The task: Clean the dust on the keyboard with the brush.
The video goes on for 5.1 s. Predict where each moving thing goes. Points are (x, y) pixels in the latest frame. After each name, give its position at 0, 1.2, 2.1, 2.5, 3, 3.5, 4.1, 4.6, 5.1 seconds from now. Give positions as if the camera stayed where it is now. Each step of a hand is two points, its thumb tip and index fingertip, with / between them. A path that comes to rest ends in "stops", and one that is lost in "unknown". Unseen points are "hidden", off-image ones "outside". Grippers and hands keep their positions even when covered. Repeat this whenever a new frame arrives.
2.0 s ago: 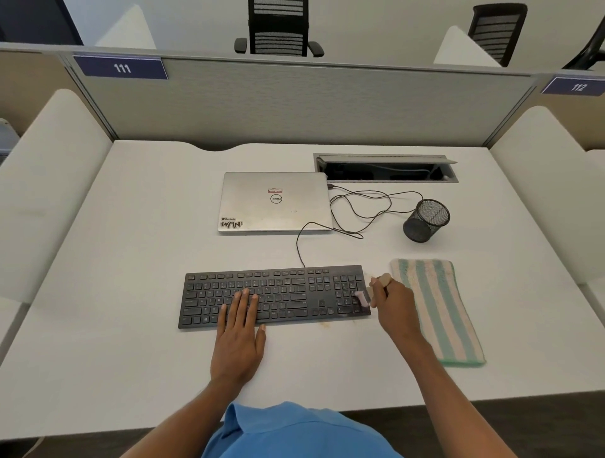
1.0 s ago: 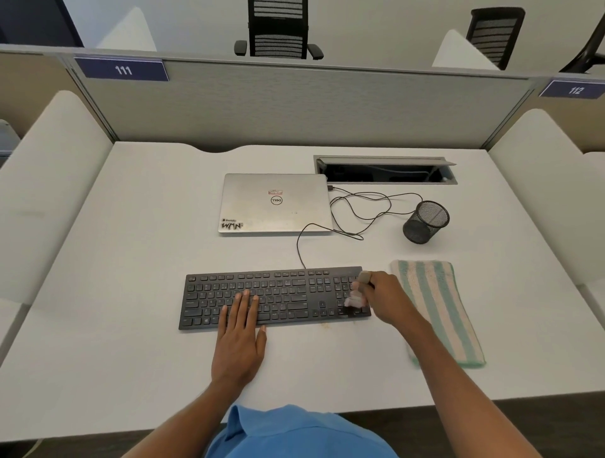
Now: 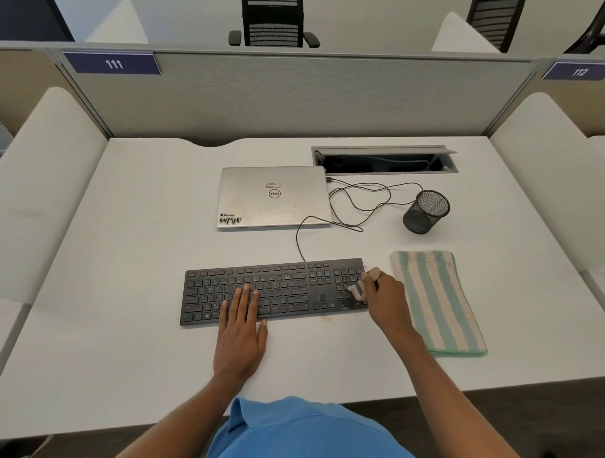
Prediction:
small wooden-handled brush: (365, 283) (356, 311) (362, 316) (339, 318) (319, 324) (318, 324) (328, 315) (302, 320) (283, 324)
right hand: (368, 274)/(364, 289) (355, 311)/(352, 321) (360, 317)/(355, 313) (338, 323)/(331, 320) (319, 330)/(310, 325) (321, 325)/(312, 320) (332, 315)/(324, 312) (298, 327)/(293, 320) (284, 324)/(276, 320)

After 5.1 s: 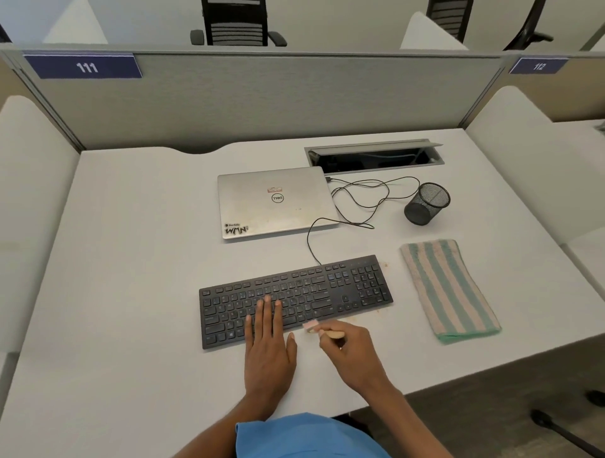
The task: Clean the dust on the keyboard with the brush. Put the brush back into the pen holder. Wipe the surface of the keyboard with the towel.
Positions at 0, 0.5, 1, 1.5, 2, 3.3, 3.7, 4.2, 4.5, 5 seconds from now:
small wooden-handled brush: (324, 331) (379, 300) (411, 249) (394, 244) stops
green and white striped towel: (449, 290) (449, 290) (449, 290) (449, 290) (449, 290) (440, 334) (387, 299) (383, 301) (350, 306) (310, 314)
left hand: (287, 336)/(273, 305) (295, 334)/(287, 299) (328, 321)/(318, 290) (348, 300)/(336, 275) (349, 297)/(338, 271) (331, 302)/(319, 277) (289, 300)/(276, 275) (253, 296)/(245, 274) (252, 296)/(245, 274) (246, 297)/(243, 275)
right hand: (324, 331)/(315, 328) (382, 306)/(380, 297) (414, 249)/(412, 246) (400, 253)/(400, 247) (412, 250)/(416, 248) (430, 317)/(433, 293) (362, 288)/(362, 263) (346, 279)/(350, 253) (310, 286)/(314, 259) (270, 308)/(270, 276)

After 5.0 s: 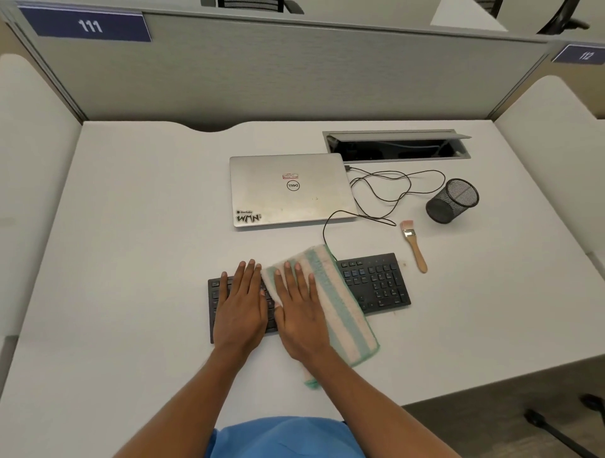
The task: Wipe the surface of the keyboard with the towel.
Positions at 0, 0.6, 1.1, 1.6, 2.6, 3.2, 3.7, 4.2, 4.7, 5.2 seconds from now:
green and white striped towel: (322, 312) (378, 296) (390, 314) (326, 311) (351, 304) (276, 311) (284, 334) (370, 313) (349, 307) (270, 319)
left hand: (258, 291)/(255, 267) (258, 292)/(256, 267) (258, 293)/(255, 267) (258, 292)/(255, 268) (202, 309)/(199, 283) (203, 310)/(205, 283) (203, 311)/(203, 285) (203, 312)/(203, 284) stops
right hand: (283, 304)/(284, 271) (346, 280)/(349, 250) (364, 287)/(378, 267) (289, 306)/(295, 273) (308, 293)/(315, 264) (229, 308)/(240, 276) (246, 347)/(246, 309) (337, 305)/(343, 273) (308, 295)/(318, 264) (225, 335)/(225, 295)

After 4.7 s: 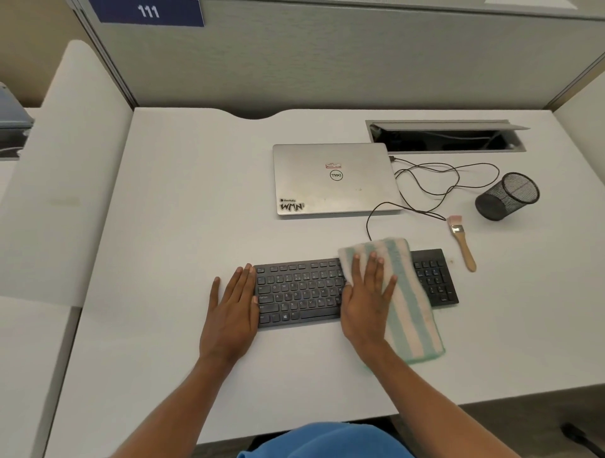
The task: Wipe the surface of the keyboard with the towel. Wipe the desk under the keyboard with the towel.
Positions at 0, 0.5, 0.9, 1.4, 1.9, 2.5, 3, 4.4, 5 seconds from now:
green and white striped towel: (393, 301) (314, 308) (358, 308) (431, 290) (441, 317) (521, 325) (511, 354) (462, 296) (477, 324)
black wired keyboard: (354, 288) (354, 288) (354, 288) (354, 288) (354, 288) (354, 288) (359, 290) (334, 271) (334, 250)
left hand: (250, 297)/(249, 270) (250, 298)/(252, 272) (249, 297)/(248, 270) (250, 296)/(249, 270) (249, 297)/(249, 269) (363, 306)/(347, 252) (368, 321)/(358, 254) (341, 302)/(332, 234) (337, 284)/(326, 216)
right hand: (351, 286)/(363, 256) (270, 320)/(272, 282) (324, 314)/(322, 280) (397, 277)/(402, 249) (409, 293)/(412, 273) (551, 294)/(524, 294) (486, 324)/(483, 313) (456, 268)/(452, 247) (478, 297)/(460, 291)

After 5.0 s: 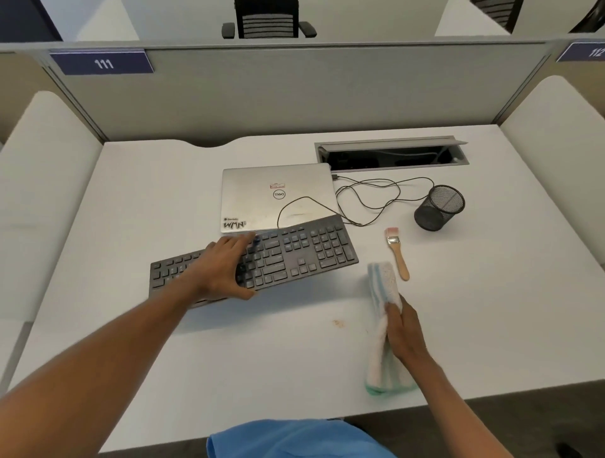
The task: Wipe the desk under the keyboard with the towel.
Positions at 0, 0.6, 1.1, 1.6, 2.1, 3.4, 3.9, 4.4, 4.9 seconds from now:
green and white striped towel: (389, 330) (368, 325) (303, 330) (345, 395) (522, 456) (251, 301) (192, 371) (349, 291) (228, 305)
black wired keyboard: (255, 263) (274, 241) (273, 240) (278, 250) (289, 256) (257, 212) (244, 223) (251, 210) (249, 214)
left hand: (255, 295)/(252, 233) (273, 275)/(278, 210) (272, 275)/(275, 208) (282, 286)/(281, 217) (293, 292)/(292, 223) (250, 246)/(254, 183) (238, 256)/(243, 194) (246, 243)/(251, 182) (249, 248)/(251, 186)
right hand: (388, 304)/(377, 299) (353, 299)/(362, 275) (283, 332)/(265, 305) (330, 398)/(303, 380) (499, 424)/(498, 431) (217, 289)/(224, 260) (167, 396)/(154, 363) (323, 278)/(338, 256) (186, 307)/(196, 274)

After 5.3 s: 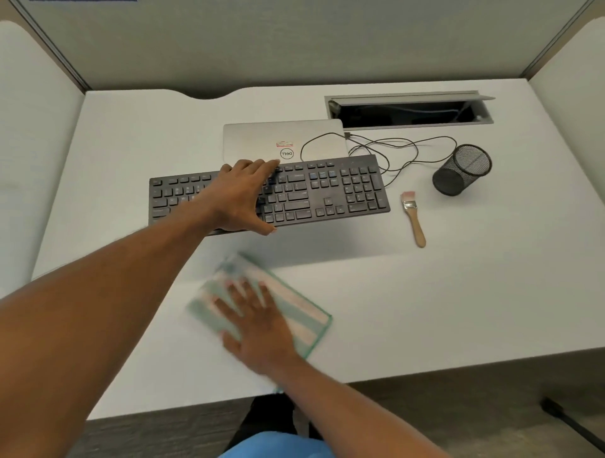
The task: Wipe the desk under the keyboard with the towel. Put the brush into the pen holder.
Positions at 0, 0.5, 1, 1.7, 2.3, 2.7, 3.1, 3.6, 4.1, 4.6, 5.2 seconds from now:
green and white striped towel: (261, 319) (380, 346) (270, 350) (397, 341) (421, 336) (421, 337) (425, 336) (492, 320) (515, 298) (521, 296) (521, 296)
black wired keyboard: (269, 196) (290, 209) (296, 225) (288, 259) (285, 259) stops
left hand: (273, 233)/(274, 162) (292, 249)/(292, 174) (298, 263)/(295, 190) (294, 291)/(294, 222) (291, 290)/(290, 224) (292, 290)/(290, 224) (316, 267)/(298, 224) (345, 256)/(330, 227) (358, 250)/(342, 226) (370, 242)/(354, 223) (382, 237)/(367, 218)
right hand: (234, 325)/(231, 290) (347, 330)/(370, 302) (232, 371)/(232, 329) (360, 332)/(368, 299) (389, 322)/(405, 292) (390, 322)/(404, 293) (395, 320)/(405, 288) (463, 299)/(474, 271) (484, 280)/(494, 251) (453, 239)/(457, 229) (417, 237)/(427, 238)

